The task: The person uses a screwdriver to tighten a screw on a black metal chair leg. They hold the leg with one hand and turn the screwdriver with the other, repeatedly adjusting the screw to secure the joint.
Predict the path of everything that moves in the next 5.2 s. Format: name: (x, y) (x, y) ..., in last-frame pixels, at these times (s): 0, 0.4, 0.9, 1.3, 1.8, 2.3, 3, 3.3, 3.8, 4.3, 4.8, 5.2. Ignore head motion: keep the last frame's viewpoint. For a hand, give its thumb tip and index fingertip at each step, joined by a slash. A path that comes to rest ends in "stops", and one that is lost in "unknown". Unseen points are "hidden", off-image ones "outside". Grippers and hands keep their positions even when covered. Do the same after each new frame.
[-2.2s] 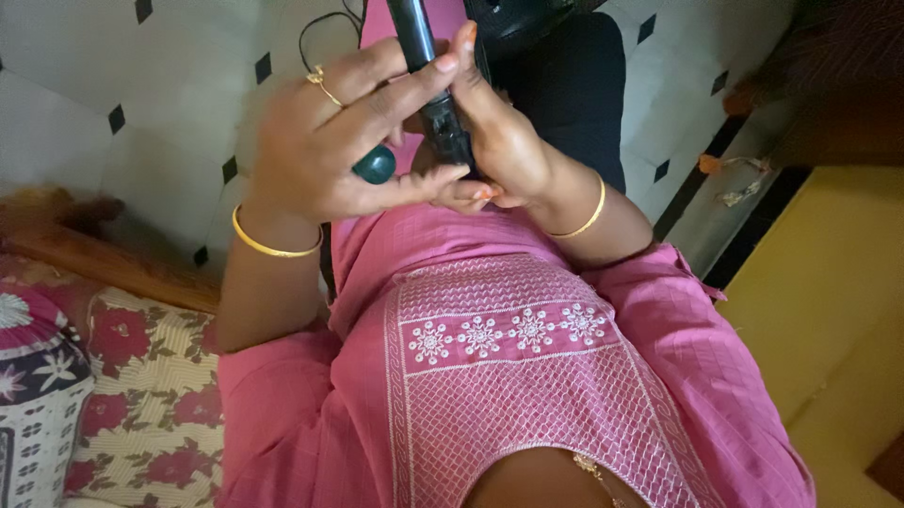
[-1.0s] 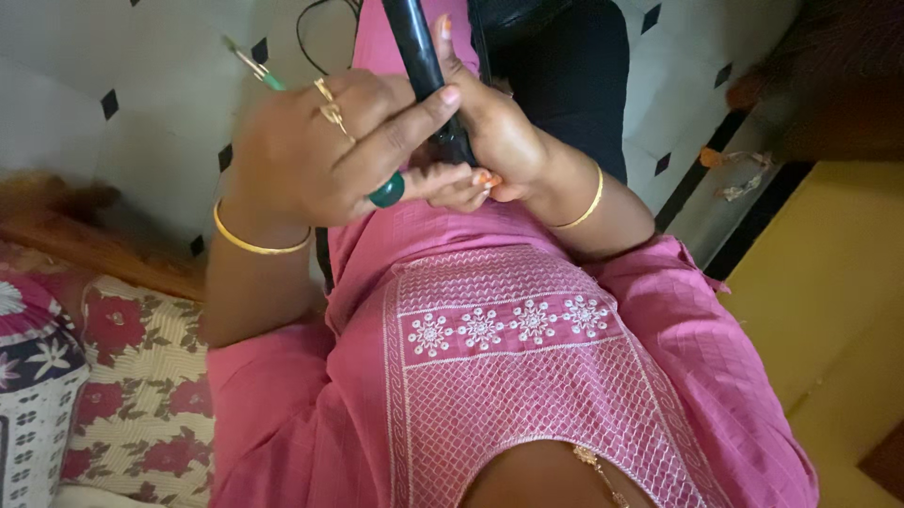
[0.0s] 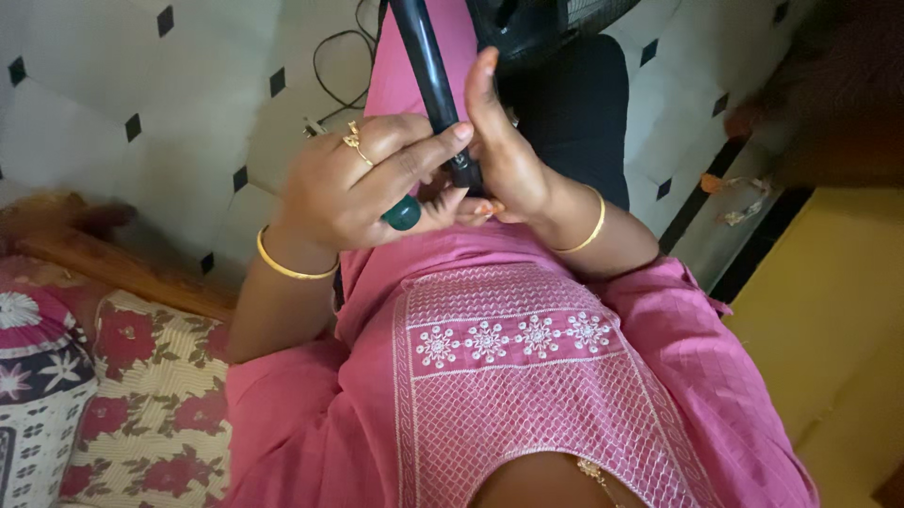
curved black rim with screw joint: (434, 89) (377, 82) (388, 93) (387, 96) (314, 91) (299, 106) (308, 105) (301, 91) (302, 116) (302, 122) (299, 114) (310, 118)
green-handled screwdriver: (370, 183) (368, 186) (375, 196) (381, 181) (342, 148) (324, 157) (294, 139) (294, 125) (320, 156) (321, 154) (316, 150) (322, 143)
left hand: (462, 181)/(460, 135) (436, 133)/(409, 94) (425, 144)/(430, 117) (430, 136)/(437, 111) (445, 163)/(430, 124) (450, 183)/(429, 128) (412, 156)/(435, 120) (414, 156)/(438, 120) (405, 170)/(429, 142) (409, 173)/(429, 146) (412, 167)/(440, 131) (440, 187)/(438, 134)
right hand: (508, 63)/(463, 193) (491, 151)/(443, 133) (462, 161)/(460, 152) (468, 150)/(470, 135) (474, 153)/(475, 146) (479, 154)/(474, 153) (479, 152)/(482, 152) (481, 153)/(483, 151) (472, 204)/(479, 138) (479, 170)/(474, 157) (479, 164)/(468, 147) (475, 172)/(468, 155)

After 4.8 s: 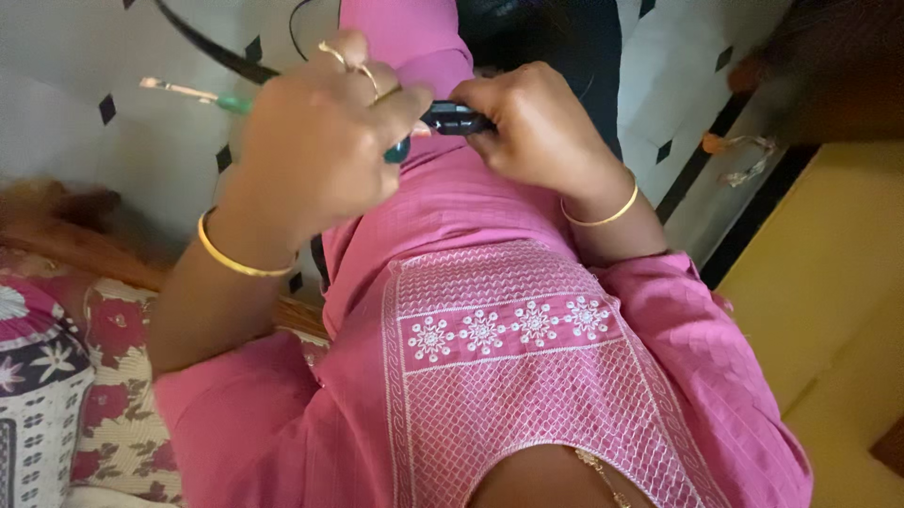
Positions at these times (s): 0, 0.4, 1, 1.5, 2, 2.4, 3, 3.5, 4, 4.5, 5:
curved black rim with screw joint: (261, 75) (275, 80) outside (308, 18) (338, 15) (415, 18) (417, 37) (449, 53) (457, 68) (460, 69) (453, 62)
green-handled screwdriver: (282, 117) (289, 109) (291, 51) (288, 69) (312, 67) (359, 115) (387, 144) (391, 126) (398, 132) (392, 130) (365, 131)
left hand: (394, 134)/(423, 92) (425, 157)/(421, 96) (416, 120)/(425, 82) (425, 110)/(436, 102) (421, 135)/(437, 94) (454, 92)/(446, 29) (457, 108)/(436, 64) (474, 135)/(469, 108) (491, 141)/(444, 99) (477, 133)/(437, 104) (443, 111)/(441, 95)
right hand: (469, 130)/(457, 111) (464, 139)/(456, 120) (452, 117)/(451, 105) (448, 128)/(447, 114) (447, 131)/(449, 117) (434, 89)/(432, 82) (421, 113)/(430, 104) (494, 68)/(459, 83) (486, 91)/(450, 105) (484, 98)/(450, 114) (476, 87)/(451, 109)

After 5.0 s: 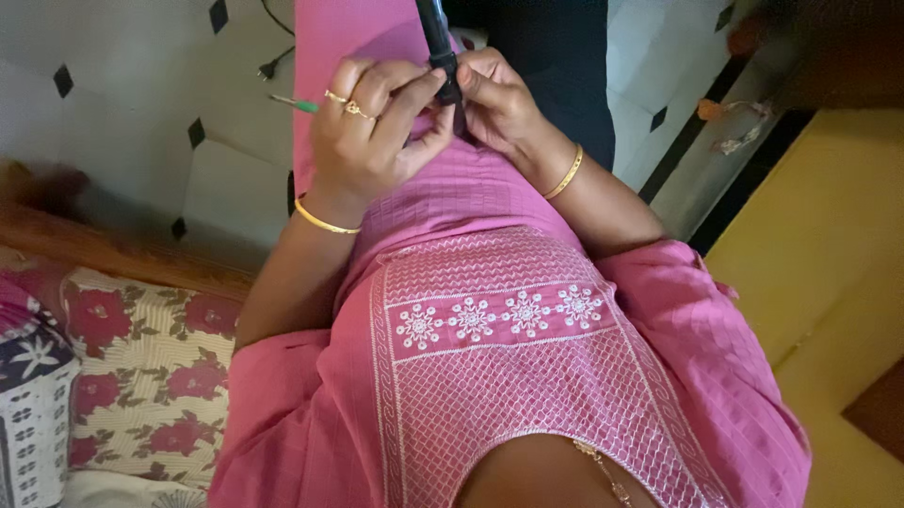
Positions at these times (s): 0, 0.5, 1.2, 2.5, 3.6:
curved black rim with screw joint: (438, 38) (438, 41) (439, 65) (427, 61) (418, 45)
green-handled screwdriver: (346, 119) (344, 125) (273, 110) hidden (329, 31)
left hand: (429, 93)/(426, 76) (442, 112)/(430, 95) (11, 91)/(113, 115) unknown
right hand: (464, 65)/(439, 90) (465, 69)/(428, 86) (471, 107)/(448, 131) (473, 111)/(443, 142) (470, 110)/(438, 143)

